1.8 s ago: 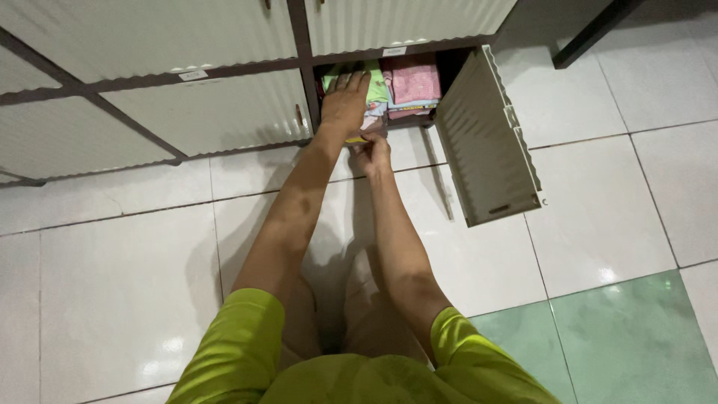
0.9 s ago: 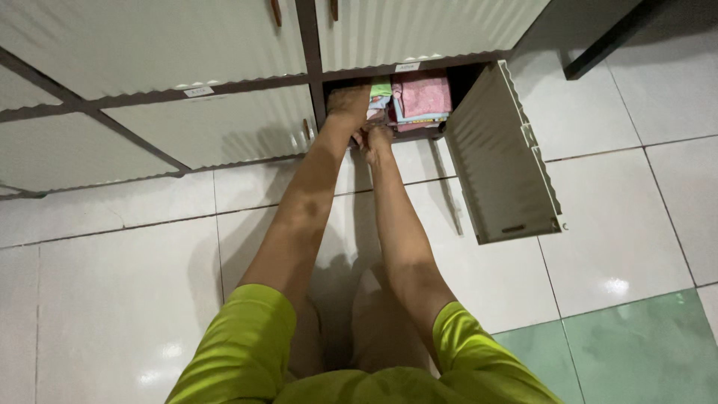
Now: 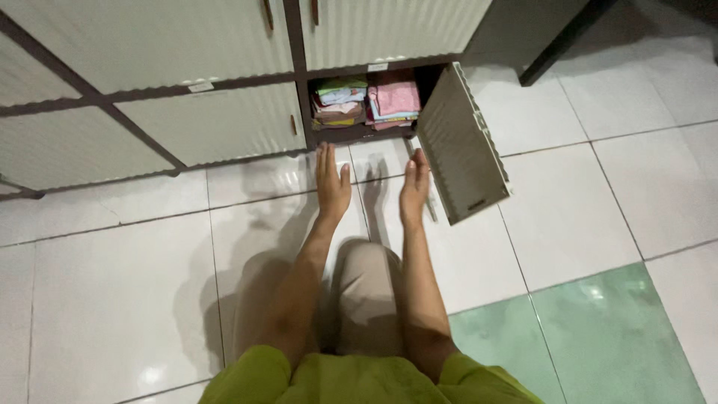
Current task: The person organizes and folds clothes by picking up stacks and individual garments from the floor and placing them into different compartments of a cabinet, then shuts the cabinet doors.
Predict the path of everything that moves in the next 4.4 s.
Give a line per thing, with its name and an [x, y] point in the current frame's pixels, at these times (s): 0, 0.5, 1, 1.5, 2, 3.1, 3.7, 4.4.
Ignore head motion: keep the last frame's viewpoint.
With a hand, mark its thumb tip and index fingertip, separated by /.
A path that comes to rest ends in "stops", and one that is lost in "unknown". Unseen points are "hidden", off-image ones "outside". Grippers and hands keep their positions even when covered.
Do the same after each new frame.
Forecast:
ribbed cream cabinet door: [460, 144] [448, 145] [390, 116] [381, 106] [379, 103] [373, 106] [379, 112] [379, 112]
left hand: [348, 164]/[331, 143] [369, 172]/[355, 147] [322, 132]/[322, 116] [310, 85]/[303, 87] [308, 81]/[297, 83] [309, 97]/[288, 74] [314, 108]/[272, 52] [312, 111]/[273, 53]
right hand: [412, 162]/[419, 149] [462, 186]/[499, 179] [334, 143]/[340, 121] [318, 126]/[327, 121] [320, 121]/[322, 122] [325, 138]/[336, 132] [320, 145]/[303, 139] [320, 146]/[308, 140]

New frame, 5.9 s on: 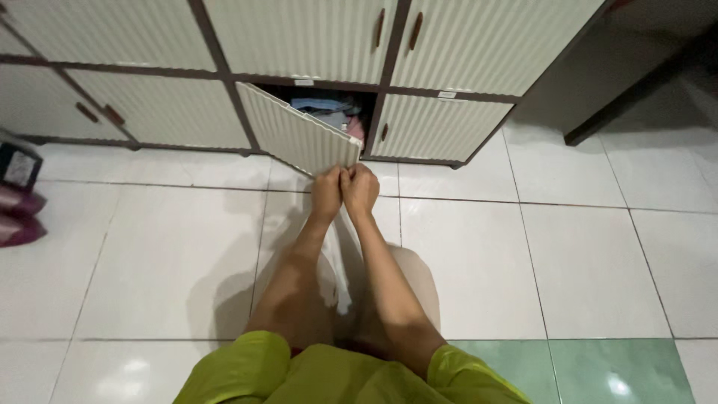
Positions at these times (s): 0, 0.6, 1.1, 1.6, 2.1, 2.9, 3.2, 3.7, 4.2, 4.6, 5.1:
ribbed cream cabinet door: [298, 135] [253, 165] [207, 178] [214, 183] [223, 175] [229, 173] stops
clothes pile with blue denim: [331, 112] [331, 112] [331, 112] [331, 112] [292, 135] [292, 131] [303, 138] [313, 171] [331, 237] [333, 252] [331, 271]
left hand: [342, 173]/[342, 174] [277, 226]/[268, 214] [197, 225]/[191, 219] [221, 244]/[194, 248] [235, 234]/[243, 249] [262, 129]/[226, 131] [269, 151]/[239, 140] [285, 211]/[259, 193] [294, 277]/[269, 254] [294, 300]/[274, 275] [288, 319]/[275, 292]
right hand: [343, 170]/[350, 177] [272, 218]/[270, 211] [235, 208]/[224, 208] [279, 163]/[306, 154] [304, 132]/[335, 125] [307, 124]/[317, 121] [311, 152]/[321, 145] [323, 211]/[326, 210] [339, 279]/[343, 272] [343, 297]/[347, 291] [344, 317]/[346, 310]

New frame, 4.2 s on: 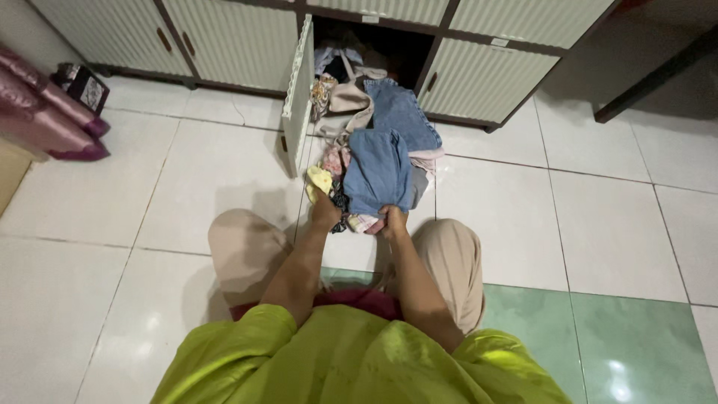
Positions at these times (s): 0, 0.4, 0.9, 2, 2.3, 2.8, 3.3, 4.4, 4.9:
clothes pile with blue denim: [374, 174] [374, 187] [371, 200] [386, 197] [399, 187] [443, 167] [450, 166] stops
bundle of lavender and beige garments: [340, 92] [340, 92] [340, 92] [340, 92] [340, 92] [340, 92] [340, 92] [318, 92] [311, 93]
left hand: [338, 205]/[317, 182] [337, 226]/[320, 201] [331, 241]/[321, 215] [357, 226]/[346, 206] [373, 210]/[364, 189] [423, 184]/[416, 168] [422, 178]/[421, 169] [300, 104]/[290, 97] [294, 102]/[289, 96]
right hand: [383, 207]/[386, 202] [385, 224]/[388, 220] [385, 241]/[385, 237] [392, 234]/[395, 231] [406, 221]/[409, 219] [457, 192]/[454, 192] [470, 184]/[472, 179] [300, 92]/[312, 60] [295, 84]/[300, 66]

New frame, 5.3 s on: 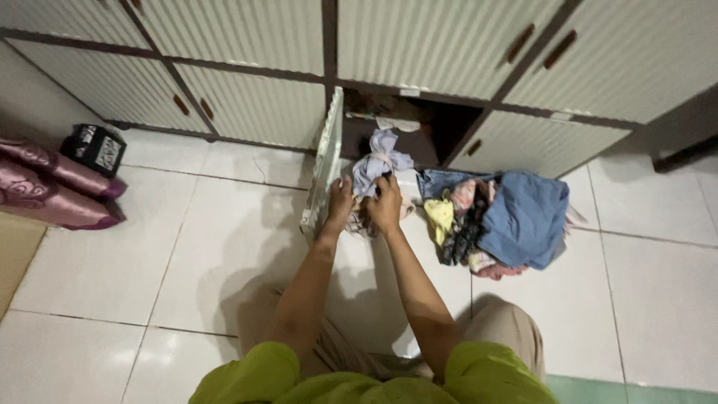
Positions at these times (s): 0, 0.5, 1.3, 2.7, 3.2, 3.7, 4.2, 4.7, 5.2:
bundle of lavender and beige garments: [376, 182] [423, 250] [424, 358] stops
pink, white and floral clothes pile: [384, 114] [384, 114] [384, 114] [401, 103] [404, 173] [423, 268] [436, 337] [450, 327] [450, 327]
black garment: hidden hidden hidden hidden [405, 140] [414, 194] [420, 215] [420, 222] [421, 207]
left hand: [348, 174]/[342, 176] [386, 220]/[374, 221] [379, 117]/[365, 124] [380, 82]/[362, 85] [369, 165]/[356, 166] [382, 251]/[367, 249] [387, 281]/[363, 274] [385, 263]/[344, 255] [387, 228]/[363, 217]
right hand: [373, 197]/[375, 184] [416, 271]/[420, 251] [438, 143]/[439, 141] [435, 83]/[430, 82] [424, 170]/[431, 167] [436, 250]/[440, 247] [439, 283]/[444, 277] [442, 279]/[478, 278] [386, 269]/[419, 224]

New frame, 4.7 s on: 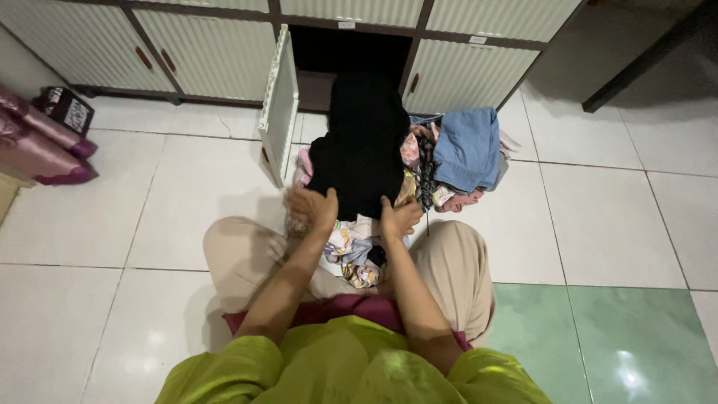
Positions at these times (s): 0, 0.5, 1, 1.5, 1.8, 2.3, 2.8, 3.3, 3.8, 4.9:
ribbed cream cabinet door: [279, 107] [279, 107] [279, 107] [279, 107] [279, 107] [279, 107] [279, 107] [296, 94] [305, 83] [323, 97]
pink, white and floral clothes pile: [350, 213] [350, 213] [350, 213] [350, 213] [350, 213] [350, 213] [350, 213] [350, 213] [337, 183] [339, 196]
black garment: [359, 151] [358, 138] [365, 144] [358, 177] [360, 187] [366, 203] [367, 209] [375, 219] stops
left hand: [331, 191]/[293, 185] [330, 158]/[308, 151] [326, 155]/[332, 160] [336, 160]/[344, 159] [350, 183]/[341, 156] [345, 242]/[358, 218] [291, 162]/[287, 164] [281, 136]/[278, 128] [314, 145]/[304, 131] [333, 132]/[333, 114]
right hand: [382, 201]/[413, 198] [328, 190]/[354, 147] [371, 180]/[370, 171] [368, 213]/[362, 212] [360, 218]/[356, 210] [357, 180]/[373, 151] [361, 191]/[370, 179] [379, 194]/[391, 197] [325, 194]/[335, 195] [341, 187]/[343, 175]

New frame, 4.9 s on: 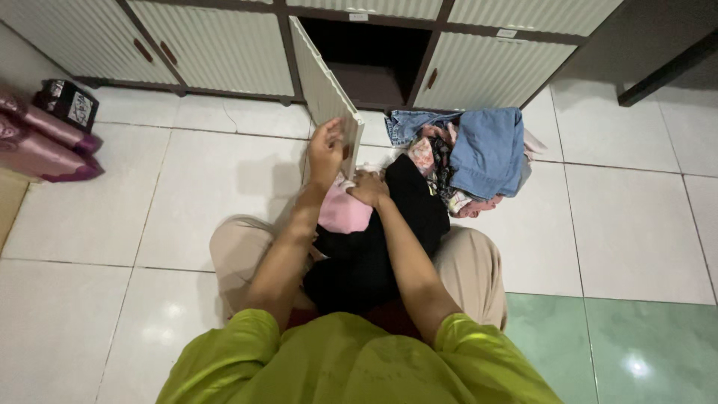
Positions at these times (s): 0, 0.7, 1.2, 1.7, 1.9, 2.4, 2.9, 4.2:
ribbed cream cabinet door: [326, 99] [358, 61] [352, 58] [349, 69] stops
pink, white and floral clothes pile: [344, 204] [352, 200] [352, 200] [336, 211] [335, 212] [329, 187] [316, 132] [324, 135]
black garment: [387, 241] [387, 241] [387, 241] [383, 241] [385, 239] [374, 214] [360, 154] [367, 159]
left hand: [338, 138]/[337, 118] [391, 95]/[389, 63] [374, 131]/[372, 111] [376, 289]/[361, 227] [367, 307]/[359, 241] [354, 259]/[357, 208] [343, 191]/[346, 143] [335, 193]/[328, 180]
right hand: [347, 192]/[350, 178] [392, 109]/[415, 81] [392, 99]/[409, 64] [379, 248]/[399, 209] [373, 297]/[386, 233] [360, 261]/[374, 206] [346, 192]/[363, 141] [388, 194]/[387, 191]

